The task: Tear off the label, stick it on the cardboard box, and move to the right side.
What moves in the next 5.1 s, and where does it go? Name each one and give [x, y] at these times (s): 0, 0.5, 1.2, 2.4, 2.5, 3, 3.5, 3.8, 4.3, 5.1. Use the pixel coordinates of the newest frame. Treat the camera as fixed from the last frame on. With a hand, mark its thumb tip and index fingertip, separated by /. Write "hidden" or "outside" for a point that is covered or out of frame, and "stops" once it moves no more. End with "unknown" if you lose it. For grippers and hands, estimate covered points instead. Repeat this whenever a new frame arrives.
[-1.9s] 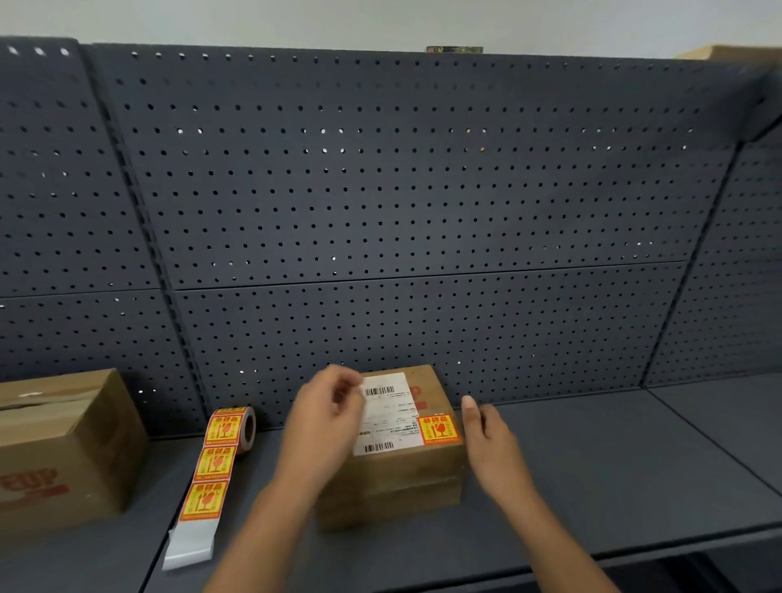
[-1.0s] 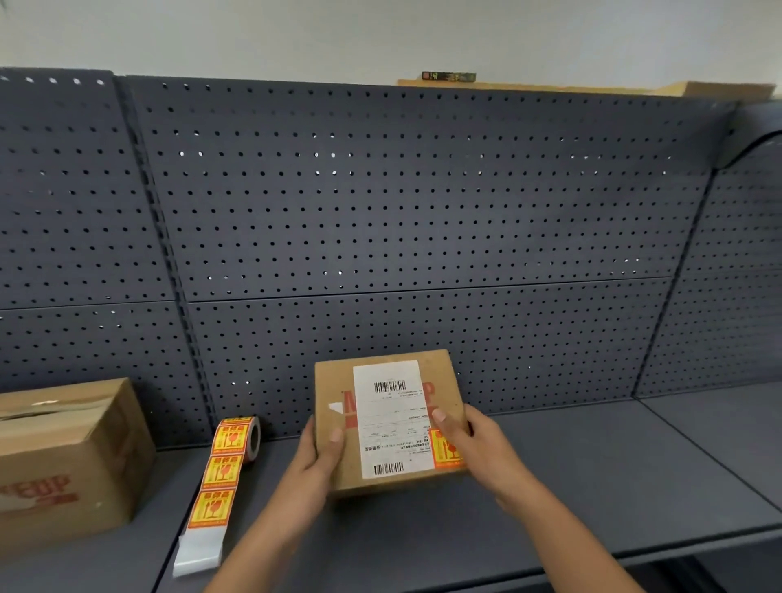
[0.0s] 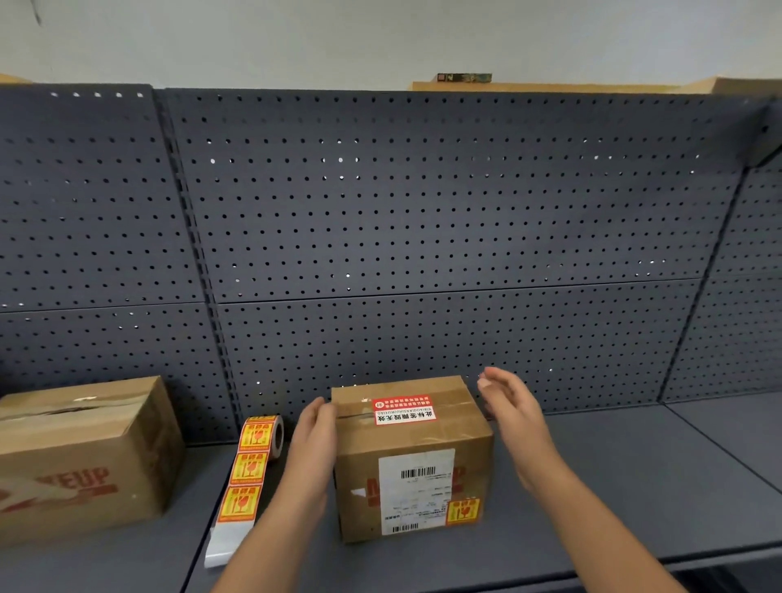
cardboard box with red-and-white seal sticker: [412, 459] [411, 457] [507, 431] [633, 403] [631, 404] [629, 404] stops
left hand: [333, 403]/[331, 395] [356, 410]/[355, 413] [468, 381]/[467, 381] [602, 358]/[590, 366] [601, 356]/[589, 364] [602, 354]/[581, 364] [588, 349]/[574, 329] [521, 362]/[515, 333] [377, 408]/[373, 376] [139, 470]/[144, 438]
right hand: [480, 380]/[479, 368] [462, 396]/[452, 401] [569, 372]/[562, 368] [694, 348]/[690, 344] [692, 347]/[689, 343] [689, 344]/[689, 344] [657, 339]/[651, 314] [589, 356]/[585, 323] [446, 394]/[441, 360] [241, 432]/[246, 399]

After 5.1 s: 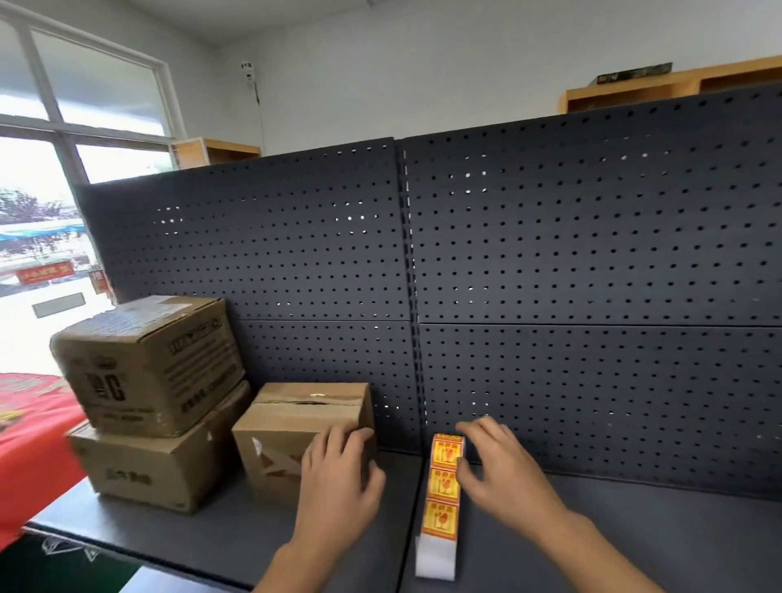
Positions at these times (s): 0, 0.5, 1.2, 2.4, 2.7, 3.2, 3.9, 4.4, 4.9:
cardboard MAKEUP box with torn tape: [305, 443] [305, 443] [312, 449] [389, 434] [488, 451] [628, 493] [673, 498] stops
left hand: [372, 468]/[370, 439] [279, 412]/[277, 403] [265, 394]/[271, 410] [339, 377]/[346, 391] [435, 392]/[435, 405] [561, 436]/[557, 442] [607, 432]/[606, 443] [587, 421]/[594, 437] [631, 504]/[576, 449]
right hand: [454, 452]/[452, 419] [356, 415]/[370, 392] [334, 400]/[349, 402] [438, 382]/[427, 385] [543, 399]/[530, 400] [690, 438]/[685, 434] [731, 444]/[722, 444] [759, 433]/[733, 440] outside/[769, 477]

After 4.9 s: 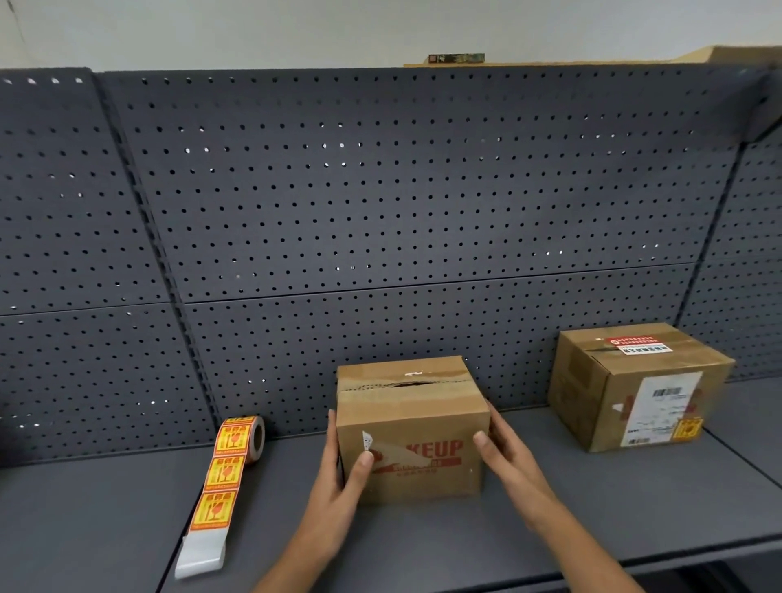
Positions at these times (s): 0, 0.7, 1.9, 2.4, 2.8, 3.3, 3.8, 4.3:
cardboard MAKEUP box with torn tape: [412, 430] [414, 424] [414, 458] stops
roll of yellow-red fragile labels: [232, 461] [232, 461] [232, 461] [232, 461] [232, 461] [223, 466] [206, 461] [206, 456]
yellow-red fragile label: [213, 510] [213, 510] [213, 510] [213, 510] [213, 510] [213, 510] [213, 492] [204, 489]
left hand: [371, 448]/[340, 408] [357, 395]/[358, 383] [351, 402]/[353, 417] [252, 485]/[256, 459] [208, 527]/[184, 495] [209, 526]/[180, 495] [197, 526]/[193, 504] [185, 520]/[196, 506]
right hand: [474, 432]/[478, 398] [465, 377]/[452, 393] [453, 400]/[471, 421] [413, 418]/[414, 407] [308, 451]/[311, 436] [245, 482]/[242, 476] [186, 521]/[183, 508] [190, 511]/[186, 501]

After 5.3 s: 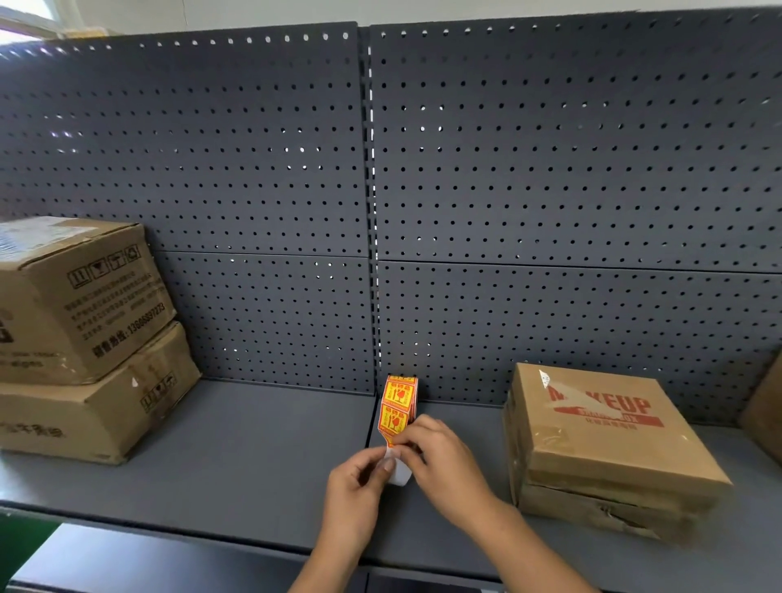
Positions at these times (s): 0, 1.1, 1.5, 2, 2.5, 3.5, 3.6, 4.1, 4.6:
yellow-red fragile label: [391, 435] [421, 424] [433, 418] [444, 411] [466, 421] [569, 402] [586, 404] [656, 404] [704, 426]
left hand: [390, 461]/[400, 451] [384, 456]/[386, 453] [392, 439]/[380, 422] [432, 406]/[442, 420] [454, 420]/[457, 429] [559, 406]/[555, 405] [575, 407]/[571, 406] [647, 402]/[639, 403] [696, 425]/[681, 421]
right hand: [394, 442]/[391, 441] [437, 417]/[433, 428] [451, 413]/[447, 422] [448, 431]/[446, 426] [488, 411]/[486, 415] [599, 407]/[600, 404] [617, 408]/[618, 406] [689, 417]/[688, 407] [729, 436]/[742, 430]

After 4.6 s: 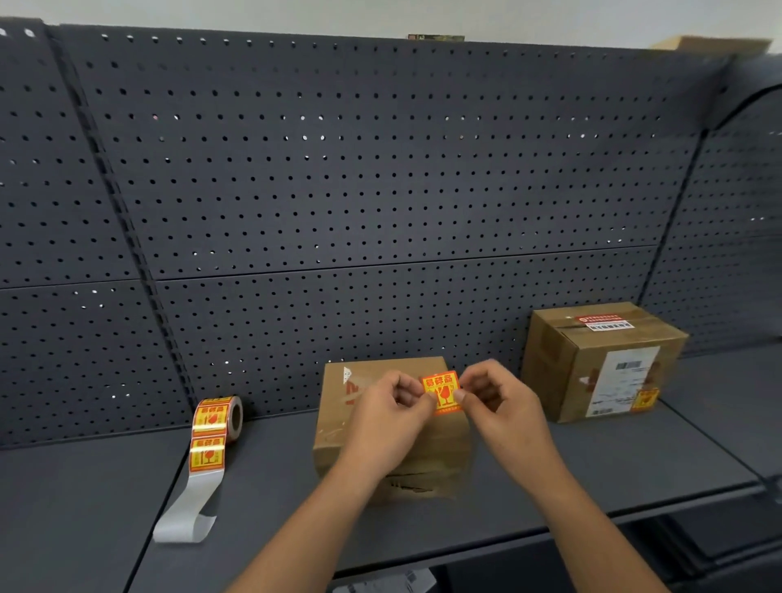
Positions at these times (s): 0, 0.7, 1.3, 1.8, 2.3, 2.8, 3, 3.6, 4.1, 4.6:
yellow-red fragile label: [441, 393] [446, 411] [443, 414] [442, 417] stops
left hand: [434, 393]/[424, 393] [438, 405]/[429, 403] [438, 412]/[429, 408] [438, 416]/[429, 413] [438, 406]/[424, 408] [423, 404]/[407, 404] [425, 396]/[404, 390] [430, 388]/[401, 378] [427, 389]/[411, 369] [427, 398]/[420, 369]
right hand: [456, 397]/[459, 391] [456, 417]/[455, 413] [454, 419]/[454, 414] [456, 421]/[458, 414] [448, 404]/[460, 406] [460, 397]/[461, 420] [437, 396]/[459, 421] [440, 384]/[455, 413] stops

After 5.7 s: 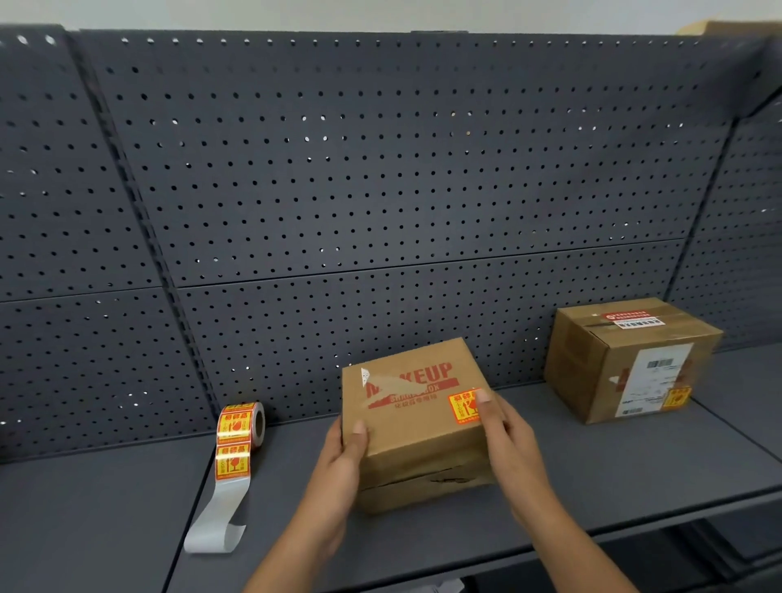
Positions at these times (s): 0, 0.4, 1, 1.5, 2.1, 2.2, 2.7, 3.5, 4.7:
cardboard MAKEUP box with torn tape: [420, 425] [416, 401] [414, 423] [416, 422] [413, 403] [411, 390] [424, 419] [419, 433] [411, 435]
yellow-red fragile label: [467, 406] [413, 370] hidden hidden hidden hidden hidden hidden hidden
left hand: [361, 419]/[361, 410] [361, 445]/[381, 444] [364, 439]/[371, 412] [393, 357]/[353, 355] [374, 371]/[381, 361] [367, 371]/[378, 361] [337, 432]/[358, 418] [337, 476]/[356, 447] [225, 487]/[210, 470]
right hand: [482, 392]/[464, 388] [413, 409]/[433, 325] [370, 452]/[384, 372] [449, 375]/[458, 367] [442, 365]/[432, 357] [427, 370]/[444, 339] [368, 437]/[386, 366] [368, 522]/[368, 448] [229, 478]/[222, 476]

